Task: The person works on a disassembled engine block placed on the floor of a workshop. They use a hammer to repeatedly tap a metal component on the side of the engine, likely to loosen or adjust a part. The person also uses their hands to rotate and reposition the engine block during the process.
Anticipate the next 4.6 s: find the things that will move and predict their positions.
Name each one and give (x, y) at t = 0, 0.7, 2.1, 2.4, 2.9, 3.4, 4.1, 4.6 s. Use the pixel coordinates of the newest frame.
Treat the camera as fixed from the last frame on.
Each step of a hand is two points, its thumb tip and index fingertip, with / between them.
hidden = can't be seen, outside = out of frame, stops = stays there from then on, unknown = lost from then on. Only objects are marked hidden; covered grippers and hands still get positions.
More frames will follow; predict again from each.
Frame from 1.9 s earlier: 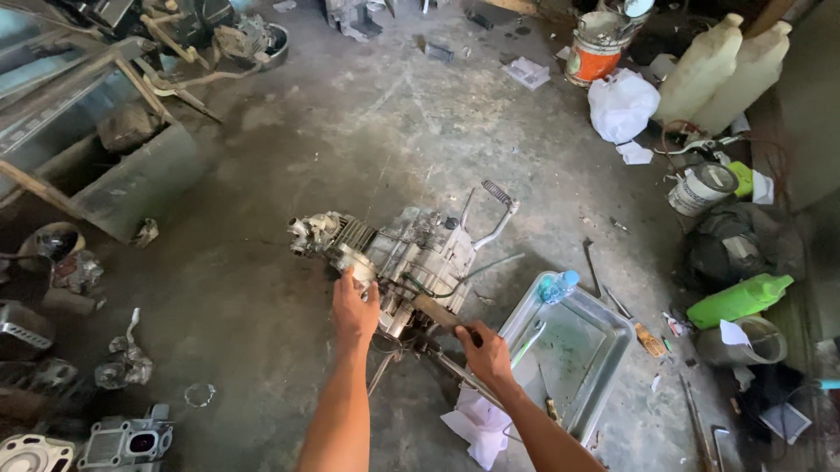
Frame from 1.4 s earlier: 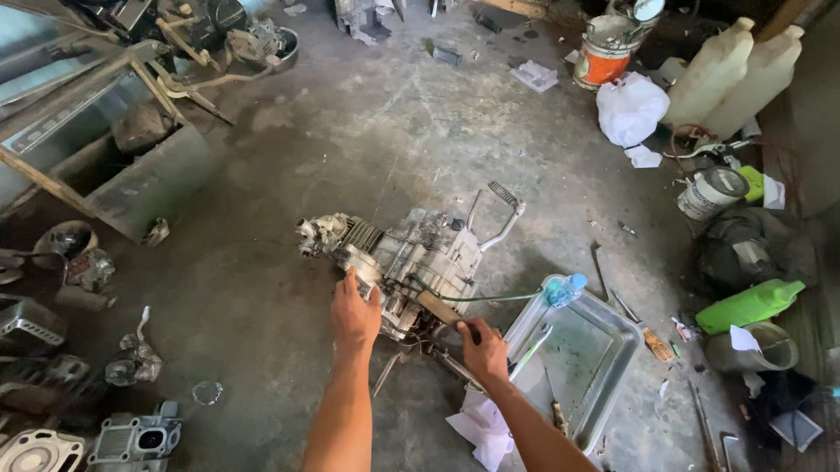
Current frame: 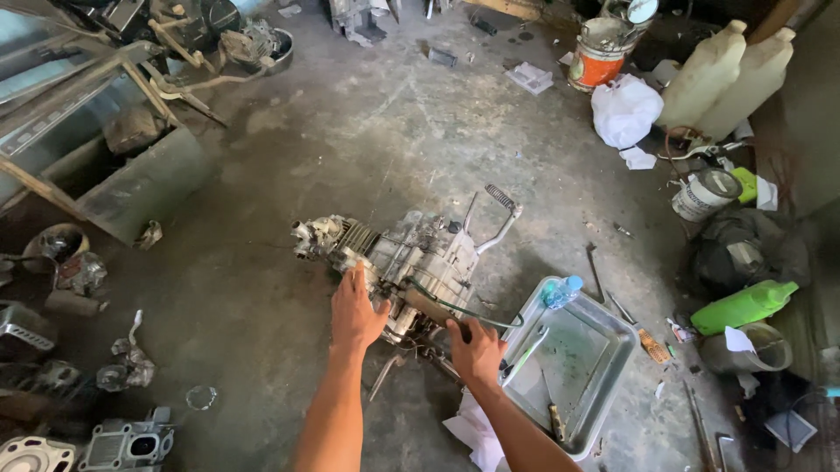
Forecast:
wooden stick used as a hammer: (438, 313) (442, 316) (455, 326) (440, 318) (414, 289) (455, 333) (447, 329) (456, 312)
right hand: (450, 325)/(460, 327) (449, 322)/(460, 333) (468, 337)/(478, 344) (453, 329)/(466, 345) (423, 300)/(444, 313) (468, 349)/(483, 352) (458, 346)/(465, 341) (467, 318)/(473, 320)

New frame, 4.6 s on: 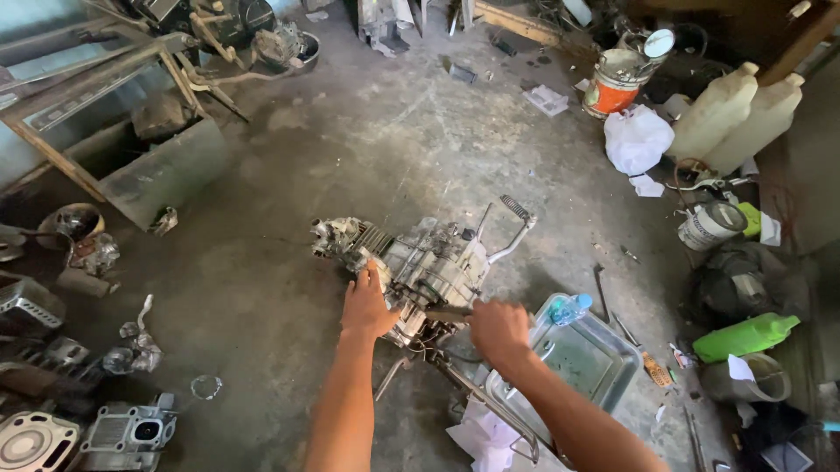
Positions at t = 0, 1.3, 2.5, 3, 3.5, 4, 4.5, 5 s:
wooden stick used as a hammer: (466, 315) (442, 304) (433, 304) (434, 306) (425, 321) (437, 304) (434, 315) (431, 299)
left hand: (397, 310)/(371, 268) (396, 315)/(373, 270) (395, 314)/(375, 268) (385, 312)/(373, 269) (382, 312)/(374, 269) (376, 311)/(377, 271) (382, 311)/(379, 270) (384, 312)/(376, 268)
right hand: (477, 322)/(482, 324) (452, 300)/(462, 287) (441, 283)/(439, 277) (448, 284)/(448, 283) (435, 307)/(436, 301) (447, 293)/(450, 280) (443, 307)/(448, 289) (441, 283)/(443, 269)

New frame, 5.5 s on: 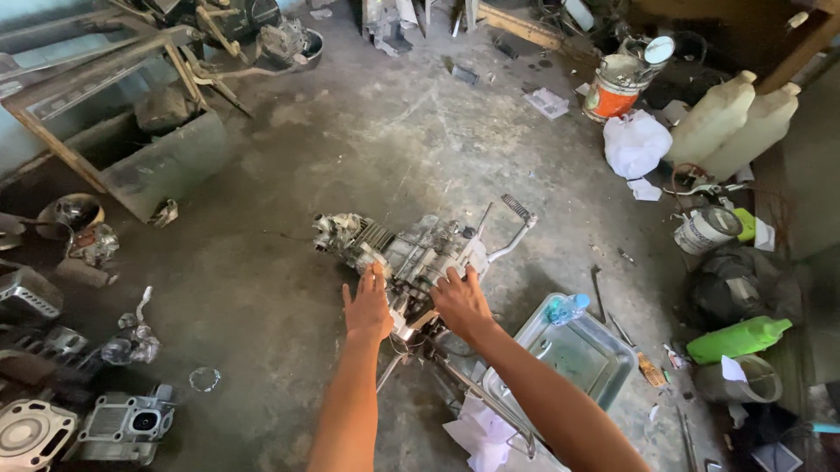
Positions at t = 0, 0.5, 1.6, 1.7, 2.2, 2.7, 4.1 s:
wooden stick used as a hammer: (428, 317) (436, 307) (428, 316) (429, 318) (436, 308) (454, 244) (434, 301)
right hand: (439, 306)/(443, 296) (446, 296)/(449, 281) (441, 298)/(445, 291) (440, 303)/(446, 294) (447, 299)/(451, 281) (463, 245)/(482, 230) (442, 315)/(463, 313)

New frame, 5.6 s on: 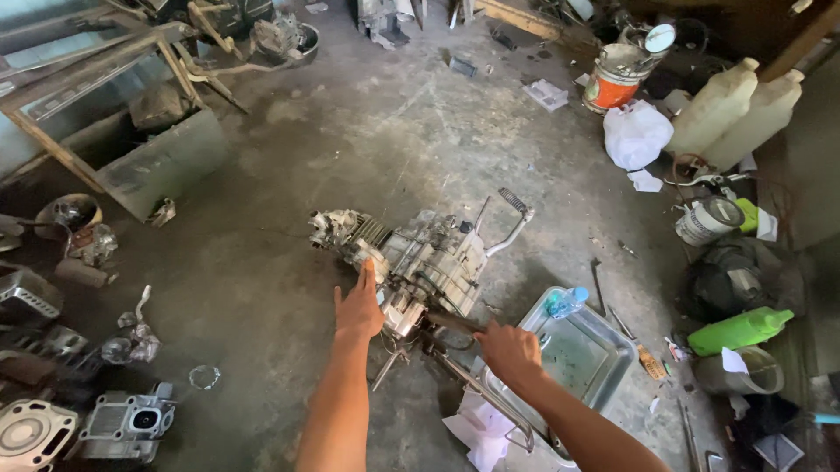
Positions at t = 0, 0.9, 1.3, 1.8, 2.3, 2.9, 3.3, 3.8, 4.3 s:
wooden stick used as a hammer: (463, 326) (458, 322) (441, 316) (449, 320) (464, 326) (457, 322) (468, 331) (458, 321) (482, 327)
right hand: (479, 335)/(496, 342) (467, 330)/(488, 341) (453, 326)/(471, 334) (457, 330)/(476, 342) (479, 336)/(499, 342) (464, 332)/(485, 346) (481, 342)/(503, 351) (472, 330)/(491, 337) (499, 344)/(513, 360)

